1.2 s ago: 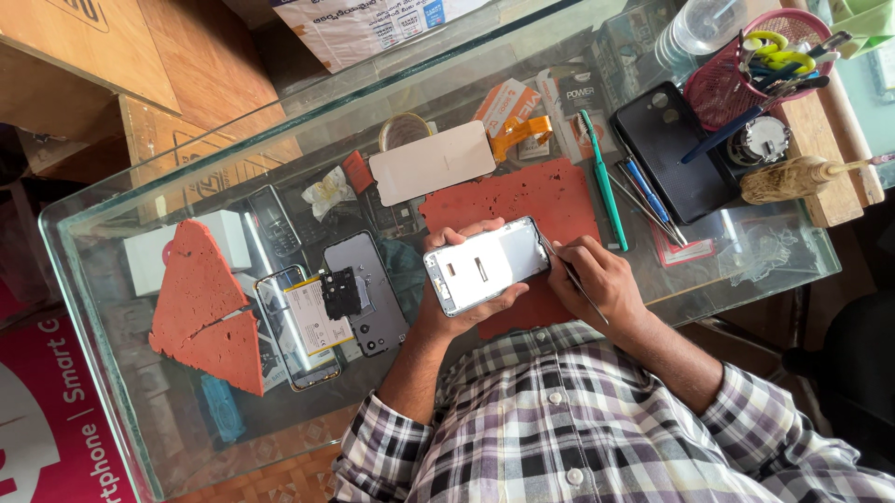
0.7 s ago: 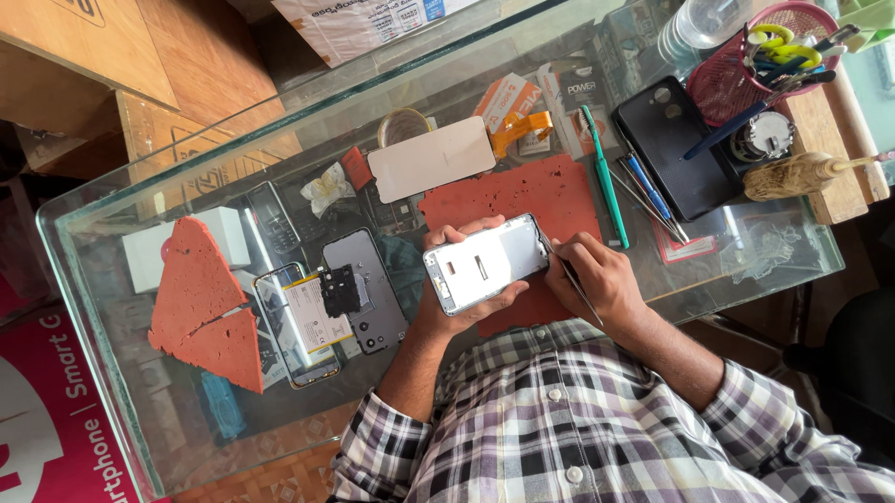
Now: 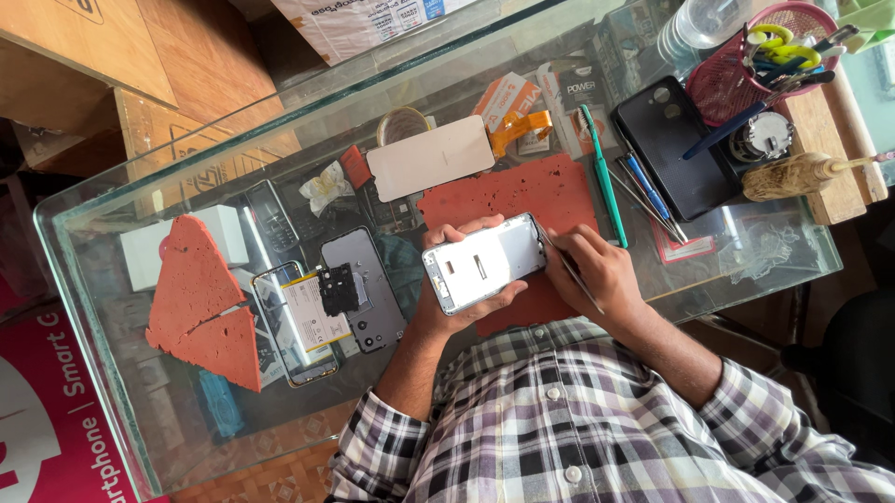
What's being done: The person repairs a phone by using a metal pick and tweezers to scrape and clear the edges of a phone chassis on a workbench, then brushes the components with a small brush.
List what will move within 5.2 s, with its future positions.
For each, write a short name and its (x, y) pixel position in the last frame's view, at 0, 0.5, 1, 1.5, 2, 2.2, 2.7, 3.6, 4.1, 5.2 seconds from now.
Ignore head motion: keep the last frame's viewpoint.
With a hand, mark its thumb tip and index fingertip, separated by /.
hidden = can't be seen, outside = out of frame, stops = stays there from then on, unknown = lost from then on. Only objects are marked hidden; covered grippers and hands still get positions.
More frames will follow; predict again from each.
metal tweezers: (573, 274) (593, 291) (592, 299) (590, 300) (586, 299) (586, 300) (590, 300) (589, 302) (591, 299) (592, 286)
right hand: (550, 254)/(553, 244) (571, 269)/(581, 272) (571, 279)/(578, 279) (567, 277)/(575, 277) (565, 280)/(572, 274) (565, 278)/(573, 277) (568, 280)/(576, 276) (570, 283)/(577, 277) (571, 279)/(580, 278) (571, 268)/(577, 262)

